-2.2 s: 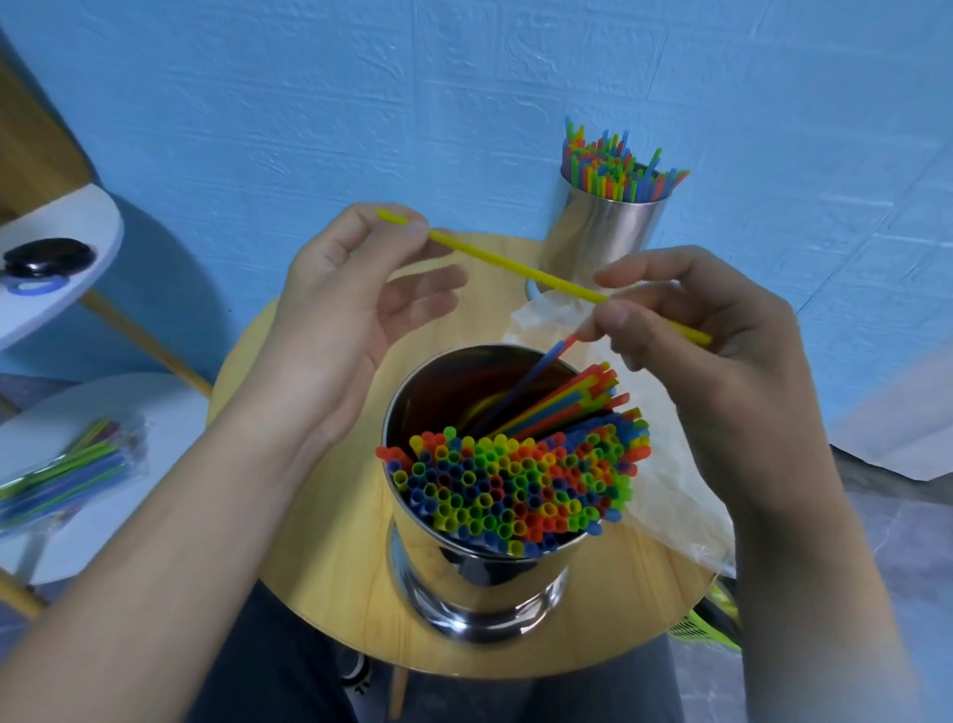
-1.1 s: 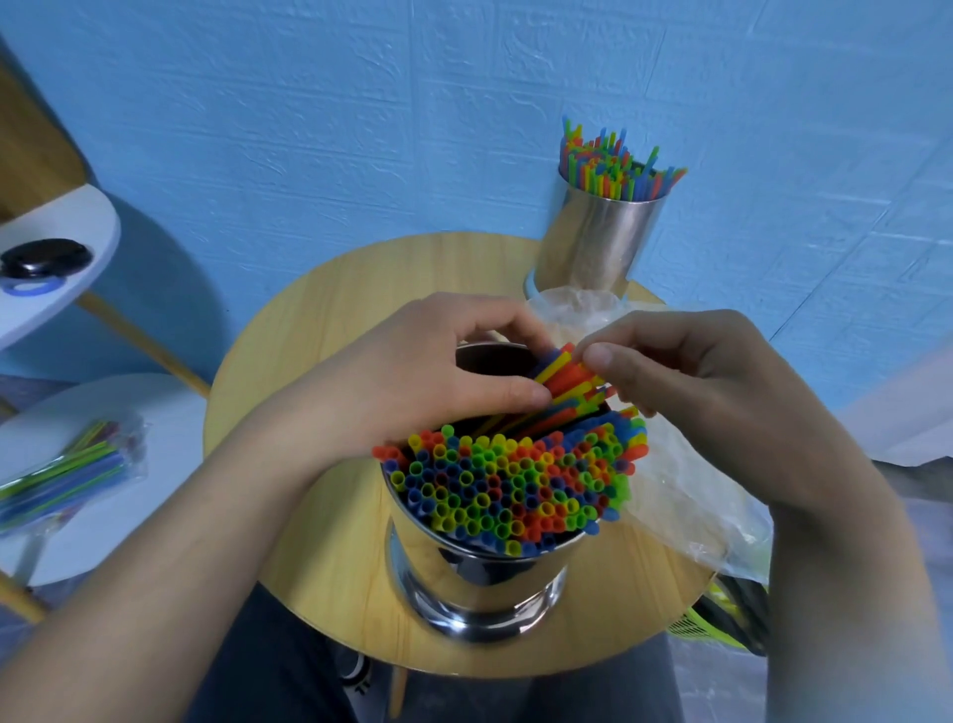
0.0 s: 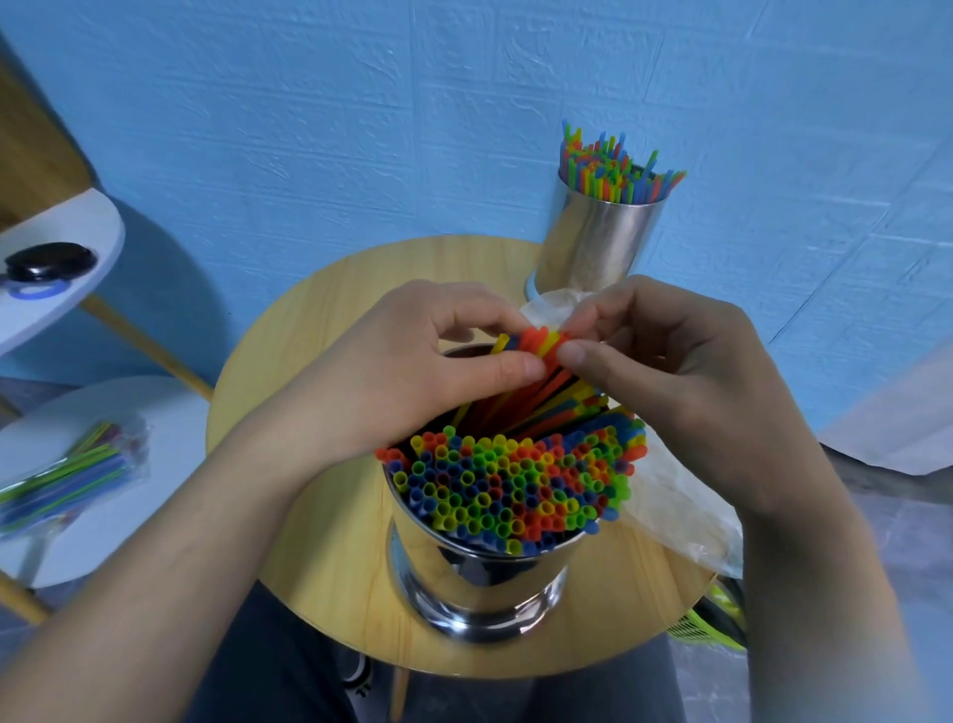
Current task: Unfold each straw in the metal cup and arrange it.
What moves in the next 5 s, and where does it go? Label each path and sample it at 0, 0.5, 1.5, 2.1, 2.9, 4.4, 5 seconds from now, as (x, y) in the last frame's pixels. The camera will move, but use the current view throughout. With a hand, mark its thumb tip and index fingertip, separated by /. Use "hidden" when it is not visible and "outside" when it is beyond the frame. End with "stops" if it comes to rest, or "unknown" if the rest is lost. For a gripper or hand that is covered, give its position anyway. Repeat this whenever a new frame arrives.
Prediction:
yellow straw: (478, 385) (478, 384) (501, 395) (501, 395) hidden hidden hidden
red straw: hidden (514, 372) (508, 366) (467, 278) (523, 359) hidden hidden
yellow straw: hidden hidden hidden hidden hidden (538, 371) (519, 354)
left hand: (551, 366)/(556, 354) (552, 369)/(559, 360) (550, 327)/(553, 315) (384, 195)/(392, 200) (535, 349)/(555, 307) (542, 367)/(548, 353) (547, 314)/(549, 307)
right hand: (567, 348)/(566, 348) (549, 351)/(540, 340) (561, 345)/(566, 346) (566, 350)/(550, 331) (573, 317)/(587, 287) (570, 337)/(574, 342) (568, 327)/(569, 327)

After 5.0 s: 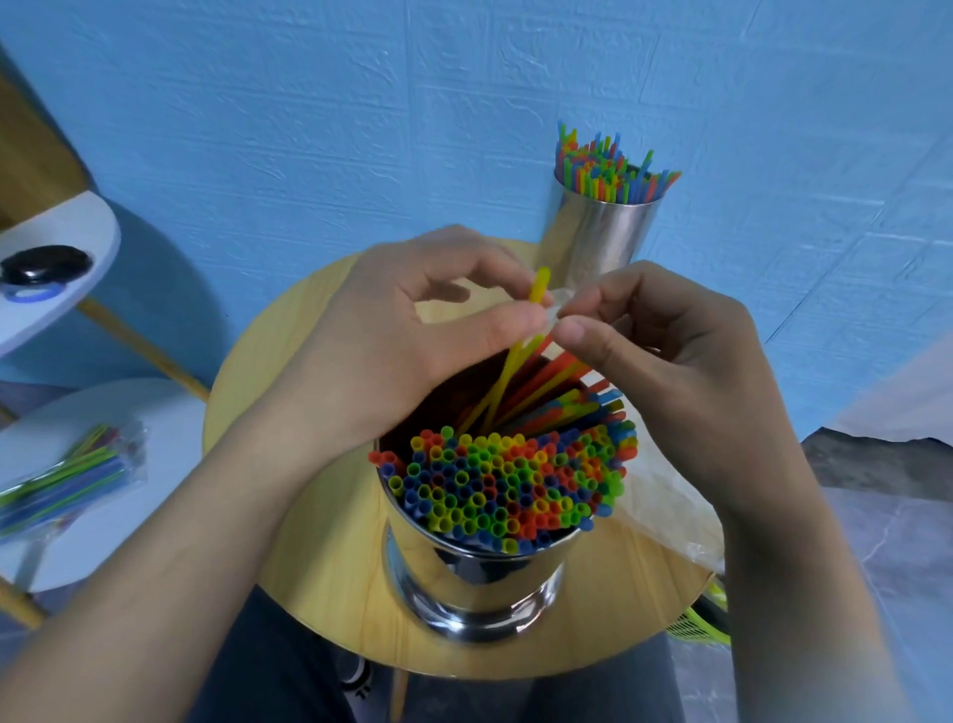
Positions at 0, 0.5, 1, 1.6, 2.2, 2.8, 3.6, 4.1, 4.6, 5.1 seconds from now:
yellow straw: (514, 355) (518, 270) (566, 339) hidden hidden hidden hidden hidden hidden hidden
left hand: (541, 314)/(543, 308) (394, 198)/(398, 212) (530, 345)/(536, 297) (553, 409)/(565, 361) (560, 404)/(571, 360) (559, 336)/(566, 329) (573, 383)/(564, 331) (569, 360)/(564, 341) (577, 354)/(563, 340) (591, 362)/(576, 348)
right hand: (562, 328)/(564, 328) (572, 328)/(564, 304) (579, 306)/(594, 293) (612, 375)/(606, 384) (594, 356)/(590, 366) (584, 334)/(584, 343) (581, 365)/(577, 362) (580, 338)/(591, 333) (584, 326)/(590, 323) (581, 341)/(573, 339)

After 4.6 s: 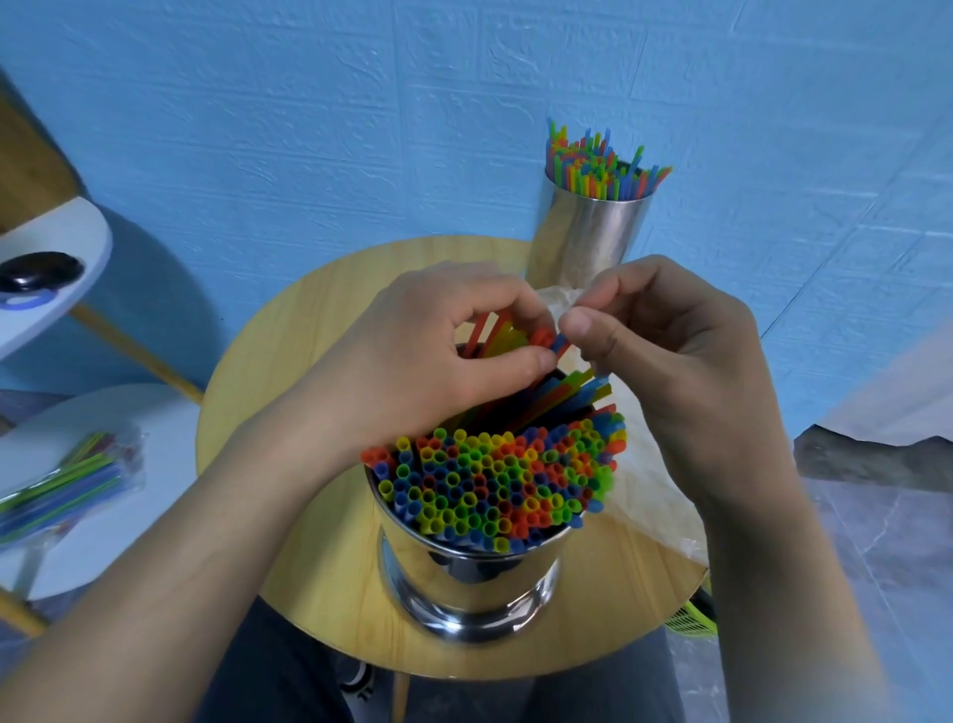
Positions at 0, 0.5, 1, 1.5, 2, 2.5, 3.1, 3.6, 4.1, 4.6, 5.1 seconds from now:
bunch of red and blue straws: hidden (524, 377) (522, 371) (500, 295) (453, 261) (444, 258) (460, 270) (471, 309) (435, 264) (568, 255) (561, 290)
left hand: (564, 352)/(551, 338) (578, 359)/(564, 346) (578, 352)/(573, 335) (508, 223)/(522, 224) (370, 149)/(389, 162) (369, 149)/(383, 167) (447, 250)/(445, 158) (493, 318)/(506, 298) (458, 266)/(460, 264) (526, 287)/(535, 265) (547, 332)/(566, 284)
right hand: (570, 323)/(577, 320) (568, 338)/(560, 337) (568, 309)/(566, 318) (572, 304)/(557, 313) (520, 346)/(511, 309) (510, 358)/(498, 326) (524, 359)/(504, 342) (523, 353)/(499, 334) (569, 304)/(528, 290) (595, 228)/(596, 221) (573, 235)/(570, 264)

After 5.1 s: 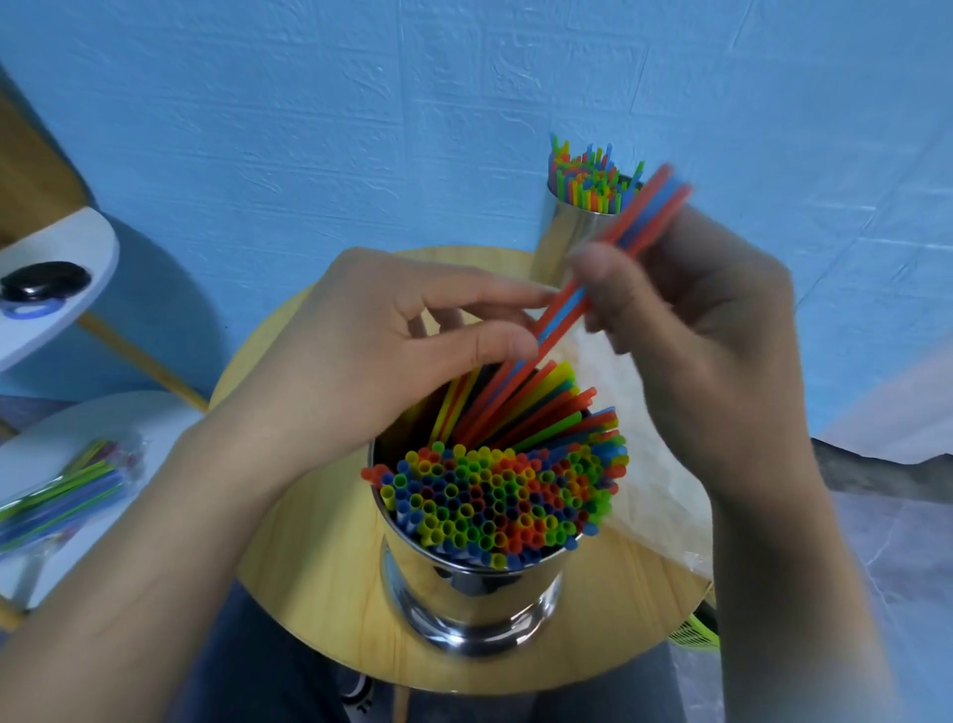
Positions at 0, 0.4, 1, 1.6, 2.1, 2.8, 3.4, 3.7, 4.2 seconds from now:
bunch of red and blue straws: (566, 309) (505, 352) (506, 385) hidden hidden hidden hidden hidden hidden
green straw: hidden hidden hidden hidden hidden hidden (495, 396) (486, 344) (513, 364)
left hand: (552, 351)/(571, 303) (531, 371)/(501, 354) (509, 375)/(533, 336) (517, 411)/(531, 310) (534, 392)/(550, 366) (530, 380)/(532, 369) (549, 334)/(542, 329) (503, 256)/(507, 248) (545, 281)/(561, 268)
right hand: (577, 256)/(575, 283) (582, 283)/(562, 275) (593, 333)/(574, 339) (570, 364)/(555, 378) (574, 370)/(553, 382) (567, 365)/(543, 365) (586, 336)/(550, 354) (581, 343)/(545, 363) (577, 345)/(550, 358)

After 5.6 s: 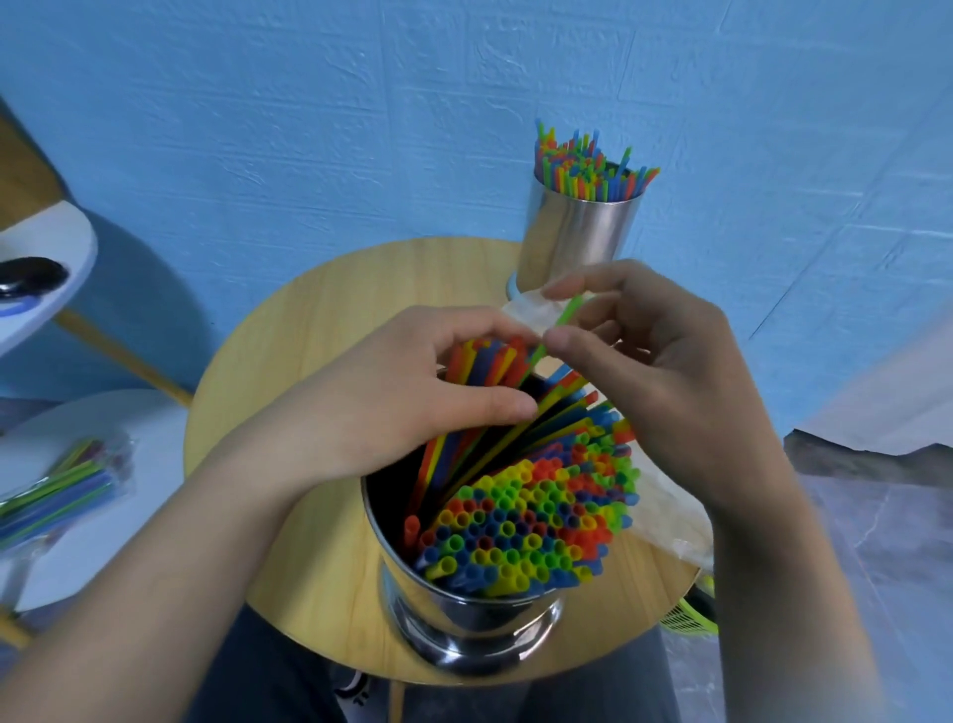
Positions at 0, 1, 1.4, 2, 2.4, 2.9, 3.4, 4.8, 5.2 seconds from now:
green straw: (524, 373) (477, 403) (477, 403) hidden hidden hidden hidden hidden hidden
blue straw: hidden (529, 375) (518, 319) (457, 275) (523, 279) (585, 351) (540, 396) hidden hidden
blue straw: hidden hidden hidden hidden hidden hidden hidden (547, 287) (656, 315)
left hand: (539, 402)/(554, 348) (561, 374)/(558, 351) (523, 286)/(543, 275) (411, 216)/(421, 215) (422, 229)/(425, 235) (542, 363)/(556, 355) (543, 351)/(547, 347) (399, 234)/(410, 231) (513, 352)/(526, 321)
right hand: (550, 332)/(547, 310) (564, 337)/(563, 332) (557, 341)/(554, 330) (563, 346)/(555, 322) (590, 325)/(586, 304) (599, 310)/(588, 335) (586, 324)/(549, 347) (608, 317)/(612, 302) (731, 246)/(681, 296)

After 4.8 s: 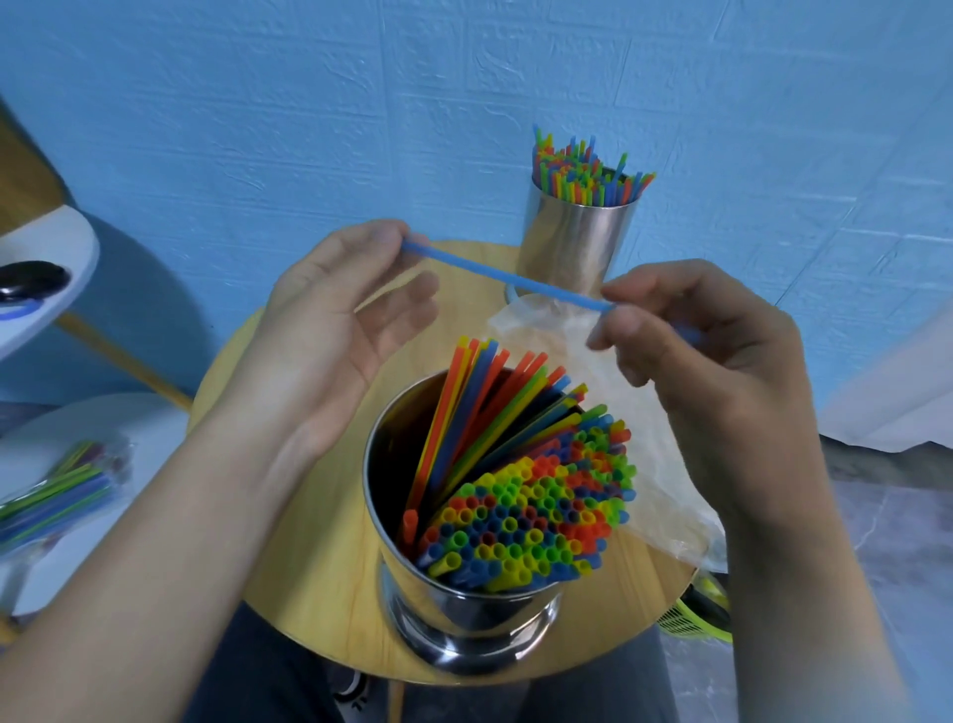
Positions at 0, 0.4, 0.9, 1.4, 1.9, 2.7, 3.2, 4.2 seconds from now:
blue straw: (543, 289) (650, 316) (520, 384) hidden hidden hidden hidden hidden
green straw: hidden hidden hidden hidden (476, 400) (487, 393) (450, 304) (572, 358)
left hand: (398, 237)/(409, 234) (510, 353)/(523, 323) (522, 395)/(521, 380) (525, 384)/(499, 350) (522, 368)/(504, 354) (527, 329)/(526, 328) (405, 188)/(403, 177) (522, 392)/(530, 363)
right hand: (603, 318)/(607, 303) (722, 249)/(674, 297) (571, 305)/(547, 318) (574, 320)/(539, 341) (566, 336)/(529, 363) (564, 338)/(532, 355) (560, 349)/(536, 355) (606, 292)/(587, 325)

